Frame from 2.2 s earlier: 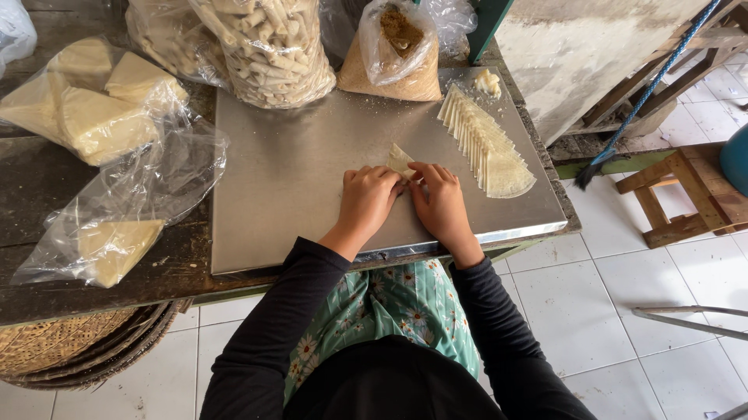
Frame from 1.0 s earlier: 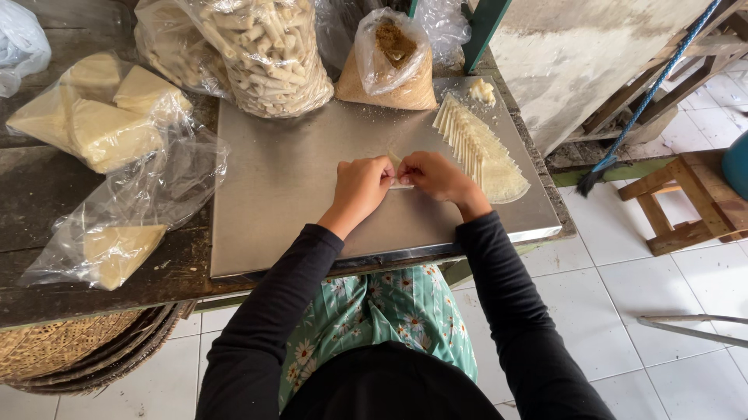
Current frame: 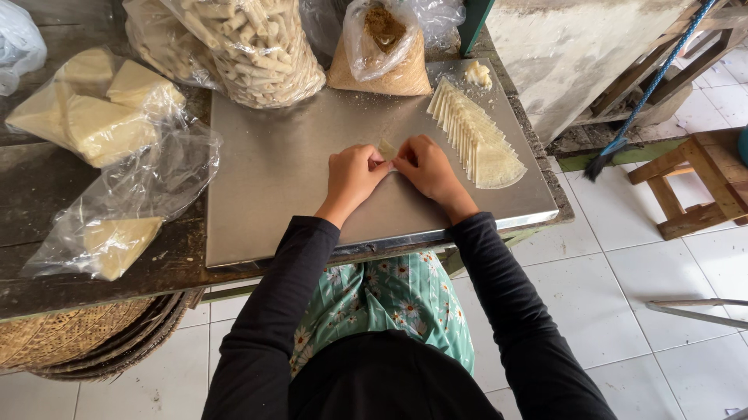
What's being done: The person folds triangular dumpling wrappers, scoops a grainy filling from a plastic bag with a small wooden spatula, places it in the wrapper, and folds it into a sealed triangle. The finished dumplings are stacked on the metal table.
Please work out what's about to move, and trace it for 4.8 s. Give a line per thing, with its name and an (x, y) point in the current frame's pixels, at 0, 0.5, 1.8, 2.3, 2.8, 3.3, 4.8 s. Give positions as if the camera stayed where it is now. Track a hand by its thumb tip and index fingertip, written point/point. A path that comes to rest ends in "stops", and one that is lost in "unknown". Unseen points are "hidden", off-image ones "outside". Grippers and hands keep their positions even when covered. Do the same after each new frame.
thin triangular dumpling wrapper: (388, 157) (393, 158) (390, 152) (389, 154) (384, 152) (388, 150) (386, 90)
left hand: (390, 164)/(379, 164) (390, 166)/(382, 165) (386, 156)/(377, 157) (384, 159)/(378, 153) (379, 147)/(369, 149) (379, 154)/(384, 151) (374, 100)/(371, 98)
right hand: (397, 162)/(405, 160) (401, 157)/(403, 154) (399, 152)/(406, 151) (398, 156)/(403, 150) (394, 148)/(396, 142) (395, 146)/(392, 142) (426, 149)/(418, 106)

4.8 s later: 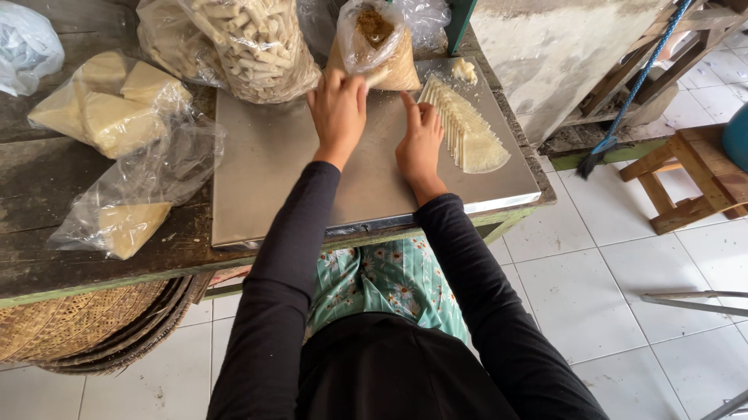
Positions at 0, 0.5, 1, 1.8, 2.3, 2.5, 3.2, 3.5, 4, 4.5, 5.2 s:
thin triangular dumpling wrapper: (483, 154) (483, 154) (483, 154) (496, 155) (484, 114) (407, 152) (410, 148) (399, 149) stops
small wooden spatula: hidden hidden hidden hidden hidden hidden (370, 35) (376, 21) (375, 16) (391, 25) (420, 66)
right hand: (415, 133)/(405, 93) (420, 127)/(412, 93) (424, 123)/(427, 99) (487, 165)/(491, 155) (474, 99)/(473, 97) (409, 131)/(405, 127) (372, 42)/(370, 35) (381, 2)/(386, 3) outside/(378, 1) (410, 2)/(405, 8) (460, 56)/(448, 61)

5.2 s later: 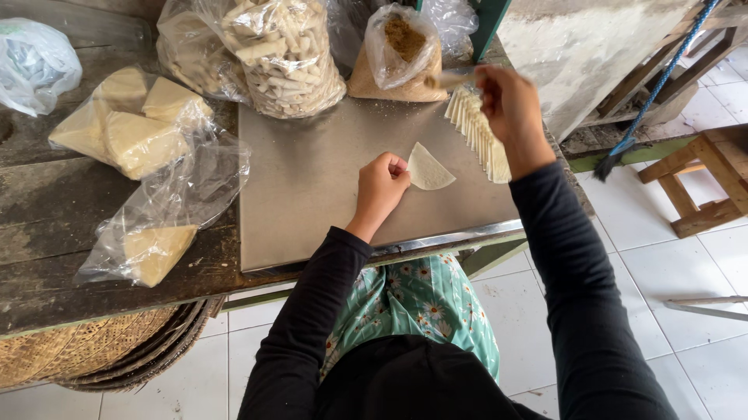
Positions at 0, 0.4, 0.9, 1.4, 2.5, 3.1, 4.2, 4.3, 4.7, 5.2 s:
small wooden spatula: (450, 79) (446, 164) (439, 181) (470, 130) (430, 28) (441, 164) (434, 24) (409, 27) (398, 46) (398, 46)
left hand: (406, 173)/(403, 168) (406, 172)/(404, 167) (406, 172)/(403, 167) (404, 172)/(403, 166) (404, 173)/(401, 168) (405, 172)/(402, 165) (407, 167)/(408, 165) (406, 169)/(410, 164) (417, 177)/(415, 168) (420, 178)/(417, 175)
right hand: (493, 69)/(480, 73) (476, 153)/(466, 154) (456, 194)/(449, 186) (490, 136)/(487, 138) (472, 21)/(460, 23) (469, 159)/(461, 157) (444, 30)/(442, 28) (417, 28)/(416, 17) (447, 143)/(451, 134) (448, 174)/(453, 173)

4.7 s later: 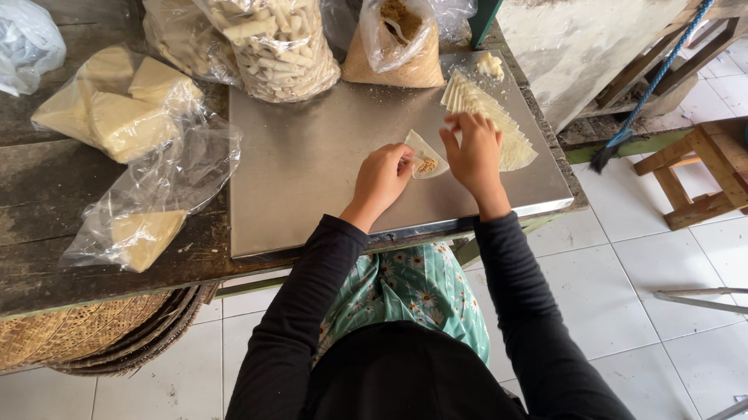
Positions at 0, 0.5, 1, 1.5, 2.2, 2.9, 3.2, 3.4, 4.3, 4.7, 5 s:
thin triangular dumpling wrapper: (424, 159) (424, 156) (416, 149) (416, 148) (416, 146) (417, 150) (420, 155) (417, 152) (415, 152) (416, 164) (415, 133)
left hand: (412, 164)/(410, 156) (415, 166)/(412, 163) (413, 165)/(411, 164) (414, 167)/(412, 161) (417, 164)/(409, 162) (413, 162)/(408, 163) (416, 157)/(406, 157) (415, 156)/(409, 155) (414, 154)/(409, 156) (410, 170)/(403, 165) (406, 132)/(399, 117)
right hand: (443, 130)/(447, 121) (444, 163)/(449, 162) (428, 165)/(424, 158) (423, 161)/(421, 159) (422, 160)/(420, 157) (425, 165)/(428, 160) (421, 159)/(427, 156) (423, 154)/(427, 152) (423, 154)/(424, 149) (421, 169)/(427, 164) (412, 131)/(425, 120)

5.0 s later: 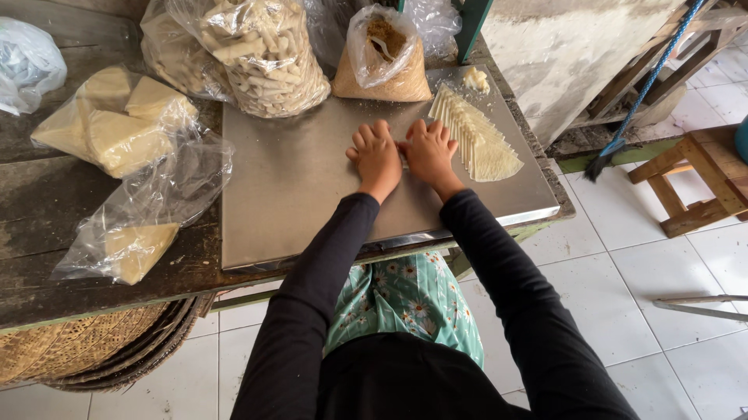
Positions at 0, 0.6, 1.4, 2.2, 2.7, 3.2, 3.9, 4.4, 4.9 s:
thin triangular dumpling wrapper: (402, 147) (374, 64) hidden hidden hidden hidden hidden hidden hidden
thin triangular dumpling wrapper: (497, 163) (497, 163) (498, 175) (500, 101) (415, 180) stops
small wooden spatula: (380, 48) (380, 48) (380, 48) (380, 48) (380, 48) (380, 41) (376, 34) (380, 34) (399, 31)
left hand: (393, 146)/(386, 132) (357, 77)/(361, 76) (474, 192)/(477, 188) (457, 179)/(470, 175) (403, 163)/(388, 154) (394, 179)/(387, 160) (393, 179)/(388, 163) (393, 180)/(388, 163) (387, 179)/(386, 162)
right hand: (399, 145)/(412, 134) (522, 195)/(522, 193) (487, 190)/(492, 176) (513, 83)/(511, 81) (408, 77)/(409, 75) (392, 39)/(393, 40) (382, 16)/(383, 14) (383, 14)/(383, 17) (432, 9)/(423, 14)

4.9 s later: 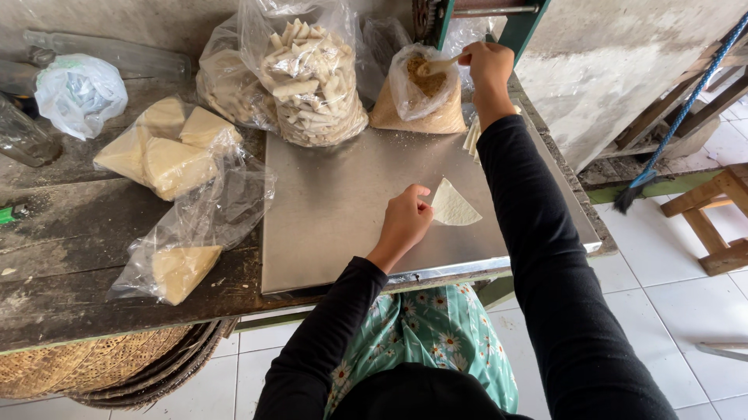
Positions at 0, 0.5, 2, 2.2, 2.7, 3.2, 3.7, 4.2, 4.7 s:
small wooden spatula: (441, 65) (478, 136) (480, 211) (493, 125) (419, 83) stops
left hand: (427, 209)/(426, 192) (429, 213)/(423, 195) (432, 213)/(424, 197) (426, 211)/(424, 197) (439, 212)/(434, 206) (443, 214)/(437, 215) (440, 216)/(436, 213) (438, 212)/(433, 211) (439, 206)/(433, 204)
right hand: (475, 46)/(465, 51) (519, 123)/(508, 126) (503, 226)/(499, 221) (501, 140)/(497, 138) (469, 176)/(470, 175) (470, 209)/(474, 209) (454, 222)/(448, 213) (450, 219)/(446, 213) (446, 203)/(447, 201)

